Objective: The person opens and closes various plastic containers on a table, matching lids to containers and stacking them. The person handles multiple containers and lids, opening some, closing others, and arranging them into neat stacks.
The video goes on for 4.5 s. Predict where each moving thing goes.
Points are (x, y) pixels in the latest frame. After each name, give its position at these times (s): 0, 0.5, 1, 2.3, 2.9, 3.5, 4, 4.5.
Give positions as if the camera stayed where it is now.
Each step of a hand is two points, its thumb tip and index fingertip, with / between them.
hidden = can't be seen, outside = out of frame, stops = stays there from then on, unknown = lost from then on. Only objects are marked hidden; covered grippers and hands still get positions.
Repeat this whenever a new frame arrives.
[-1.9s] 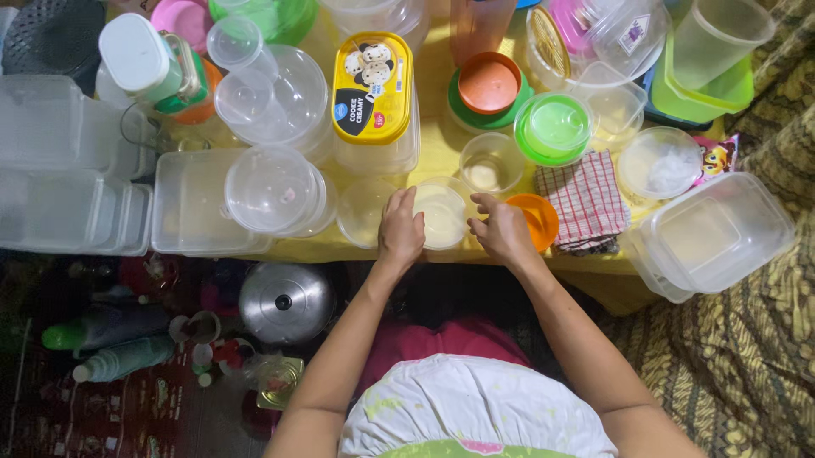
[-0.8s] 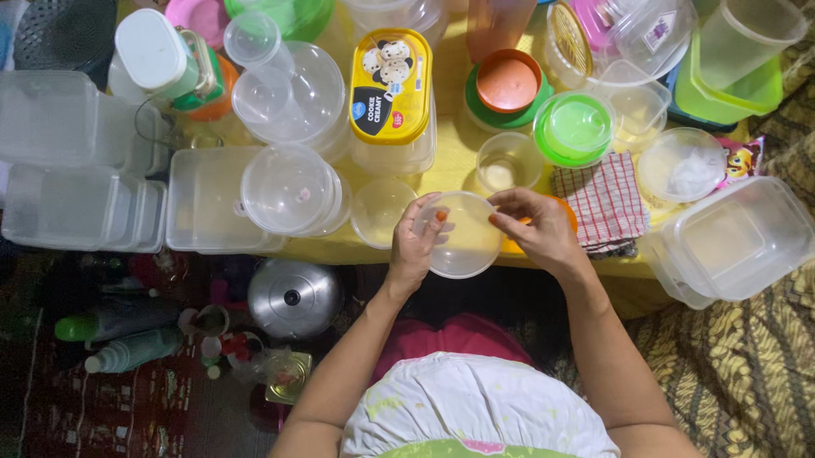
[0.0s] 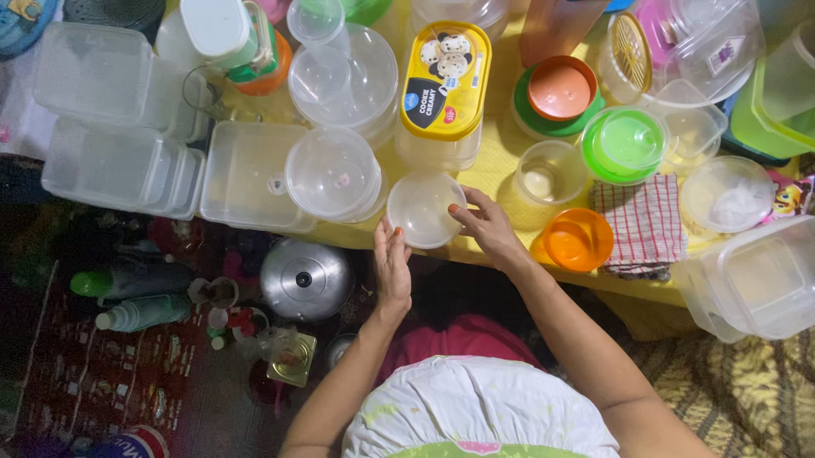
frosted round plastic lid: (728, 195) (728, 195) (728, 195) (728, 195) (700, 196) (711, 199) (649, 201) (584, 220)
orange plastic cup: (577, 239) (577, 239) (554, 242) (552, 220) (540, 224) stops
left hand: (397, 233)/(389, 215) (407, 226)/(381, 205) (499, 240)/(500, 207) (569, 222)/(571, 185) (635, 261)/(667, 232) (612, 252)/(628, 231) (591, 210)/(592, 199) (542, 226)/(536, 223)
right hand: (452, 207)/(452, 190) (469, 213)/(469, 188) (584, 216)/(580, 197) (733, 184)/(734, 168) (740, 196)/(736, 184) (737, 189)/(739, 185) (693, 186)/(683, 180) (627, 214)/(625, 202)

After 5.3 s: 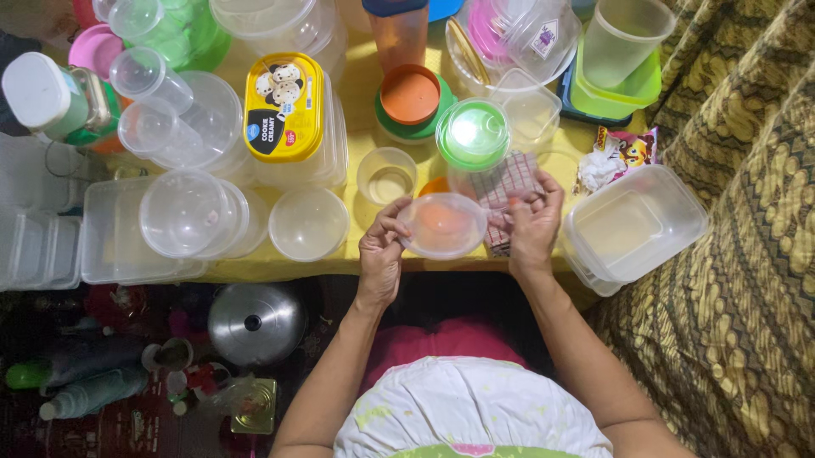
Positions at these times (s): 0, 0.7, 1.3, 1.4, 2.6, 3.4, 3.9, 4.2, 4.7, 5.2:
frosted round plastic lid: (442, 225) (445, 221) (448, 214) (451, 209) (503, 96) (500, 148) (492, 164) (477, 175) (468, 193) (463, 189)
bright green lid nested with clear lid: (474, 134) (474, 134) (474, 134) (474, 134) (491, 105) (478, 142) (464, 152) (456, 156) (439, 172) (437, 166)
left hand: (411, 235)/(404, 232) (408, 239)/(423, 224) (411, 216)/(400, 189) (410, 213)/(400, 188) (462, 128)/(457, 101) (466, 167)/(455, 137) (456, 167)/(445, 130) (429, 172)/(422, 136) (430, 174)/(410, 147) (421, 170)/(406, 146)
right hand: (512, 199)/(538, 172) (476, 222)/(478, 194) (477, 217)/(479, 190) (481, 211)/(483, 184) (525, 118)/(535, 98) (515, 146)/(508, 127) (523, 153)/(495, 141) (506, 164)/(490, 152) (491, 178)/(482, 159) (474, 188)/(476, 156)

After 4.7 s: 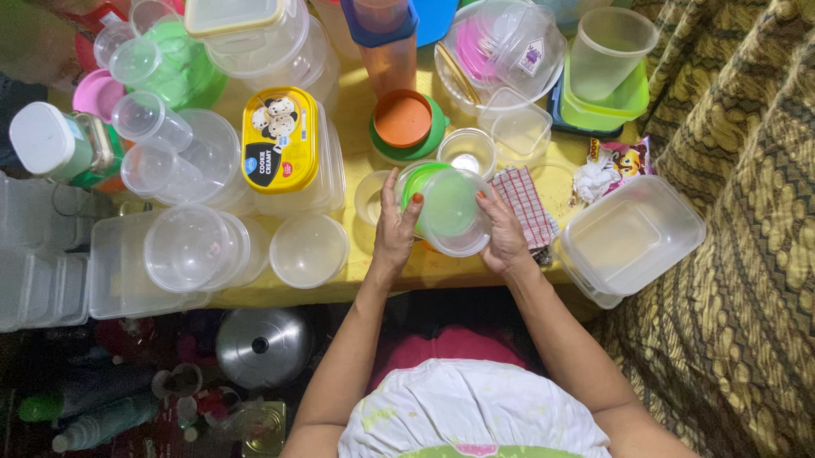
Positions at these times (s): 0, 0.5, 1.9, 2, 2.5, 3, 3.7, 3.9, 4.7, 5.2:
frosted round plastic lid: (457, 212) (450, 206) (500, 82) (514, 68) (567, 17) outside outside (598, 3) (534, 55) (535, 47)
bright green lid nested with clear lid: (427, 193) (425, 187) (451, 103) (466, 95) (485, 39) (497, 26) (509, 34) (501, 43) (465, 26) (465, 26)
left hand: (417, 197)/(398, 169) (409, 192)/(394, 168) (440, 118)/(423, 82) (451, 107)/(439, 71) (459, 57)/(447, 45) (476, 48)/(448, 12) (494, 21)/(515, 9) (484, 31)/outside (449, 90)/(476, 20) (398, 127)/(388, 84)
right hand: (479, 197)/(470, 178) (462, 209)/(463, 176) (519, 115)/(527, 87) (529, 96)/(539, 69) (567, 51)/(585, 19) (587, 32)/(604, 7) (607, 39)/(625, 15) (582, 51)/(595, 29) (530, 87)/(578, 62) (521, 93)/(561, 69)

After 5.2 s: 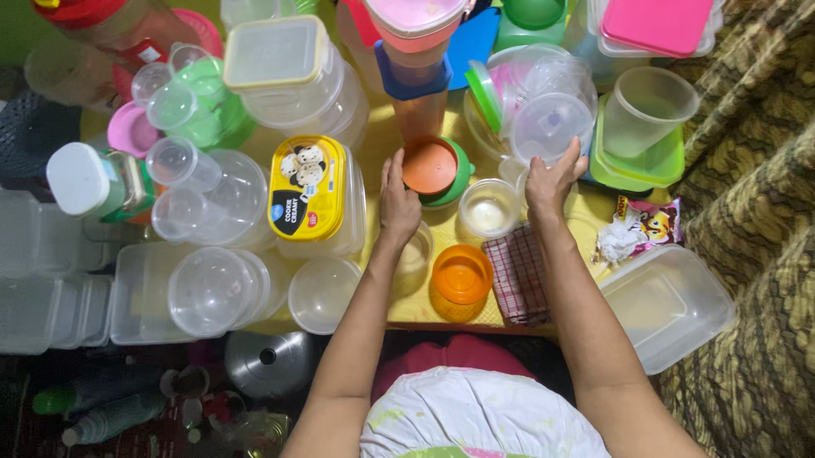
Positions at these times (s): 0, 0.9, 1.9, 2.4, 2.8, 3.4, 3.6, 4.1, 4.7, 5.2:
frosted round plastic lid: (551, 130) (547, 171) stops
round orange lid: (429, 165) (409, 174) (449, 210) (433, 244) (468, 226) (460, 237) (462, 241) (456, 248) (531, 194) (556, 160)
small clear plastic cup: (410, 249) (410, 249) (400, 252) (421, 273) (439, 241) (429, 244) (429, 244) (427, 249) (430, 231) (436, 230)
left hand: (407, 191)/(400, 149) (391, 194)/(380, 177) (405, 286)/(394, 262) (425, 269)/(403, 232) (427, 241)/(411, 204) (435, 253)/(422, 208) (435, 255)/(422, 211) (411, 232)/(425, 214) (404, 227)/(413, 205) (403, 220)/(419, 197)
right hand: (536, 161)/(579, 141) (427, 176)/(441, 154) (458, 219)/(444, 188) (439, 273)/(426, 225) (462, 255)/(458, 189) (449, 276)/(449, 194) (452, 279)/(450, 195) (438, 272)/(434, 203) (566, 181)/(548, 158) (550, 192)/(585, 166)

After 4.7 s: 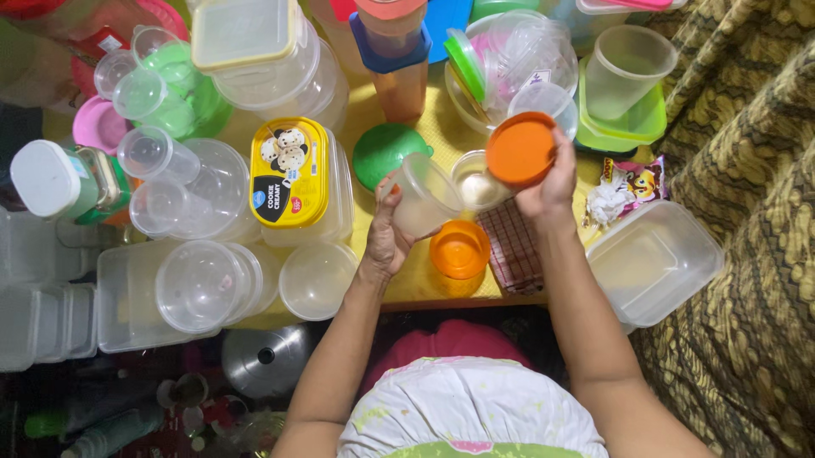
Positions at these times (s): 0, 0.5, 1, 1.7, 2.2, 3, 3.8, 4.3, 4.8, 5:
round orange lid: (522, 149) (545, 115) (538, 127) stops
small clear plastic cup: (423, 196) (428, 195) (412, 187) (422, 204) (415, 227) (410, 223) (411, 219) (409, 217) (413, 224) (413, 224)
transparent round ridged lid: hidden hidden hidden hidden hidden hidden (506, 31) (501, 24) (422, 149) (405, 178)
left hand: (396, 193)/(404, 172) (394, 187)/(409, 165) (375, 180)/(399, 166) (380, 189)/(412, 179) (395, 213)/(395, 195) (395, 198)/(389, 172) (404, 199)/(398, 174) (403, 198)/(399, 174) (403, 181)/(391, 159) (386, 194)/(378, 174)
right hand: (556, 133)/(536, 112) (541, 149)/(574, 120) (532, 156)/(564, 125) (445, 198)/(437, 177) (439, 202)/(435, 194) (470, 67)/(480, 54) (486, 51)/(499, 43) (565, 13)/(567, 12) (468, 134)/(475, 138) (450, 173)/(451, 164)

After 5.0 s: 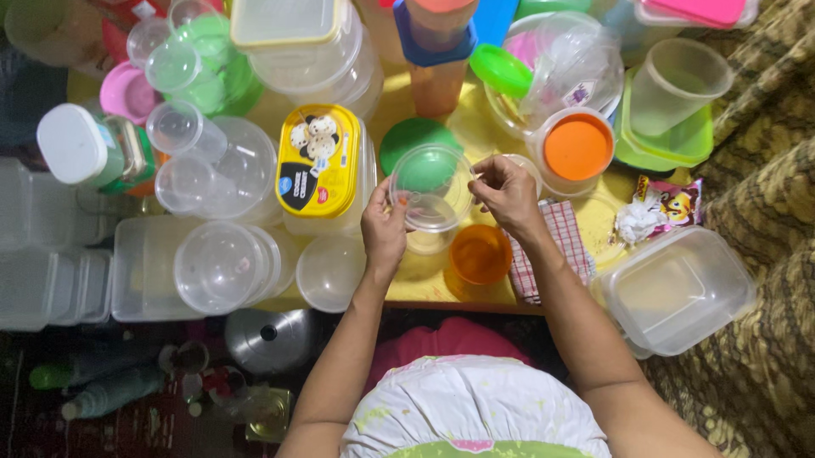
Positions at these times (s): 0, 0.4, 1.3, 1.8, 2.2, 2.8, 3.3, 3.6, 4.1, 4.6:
transparent round ridged lid: (433, 187) (494, 188) (499, 171) (499, 171) (499, 171) (499, 171) (499, 171) (499, 176) (493, 191) (594, 143)
small translucent lid: hidden hidden hidden (441, 209) (437, 218) (432, 223) (434, 227) (432, 226) (415, 204) (451, 203)
left hand: (406, 197)/(400, 175) (413, 216)/(404, 192) (445, 250)/(395, 199) (452, 245)/(406, 193) (449, 252)/(423, 207) (417, 237)/(404, 210) (453, 253)/(420, 202) (453, 252)/(423, 200) (418, 222)/(404, 178) (444, 221)/(449, 182)
right hand: (474, 182)/(476, 173) (536, 179)/(536, 169) (475, 128)/(476, 127) (466, 210)/(468, 197) (445, 255)/(448, 240) (449, 250)/(447, 220) (467, 227)/(464, 206) (523, 207)/(513, 189) (507, 213)/(506, 210) (574, 175)/(579, 171)

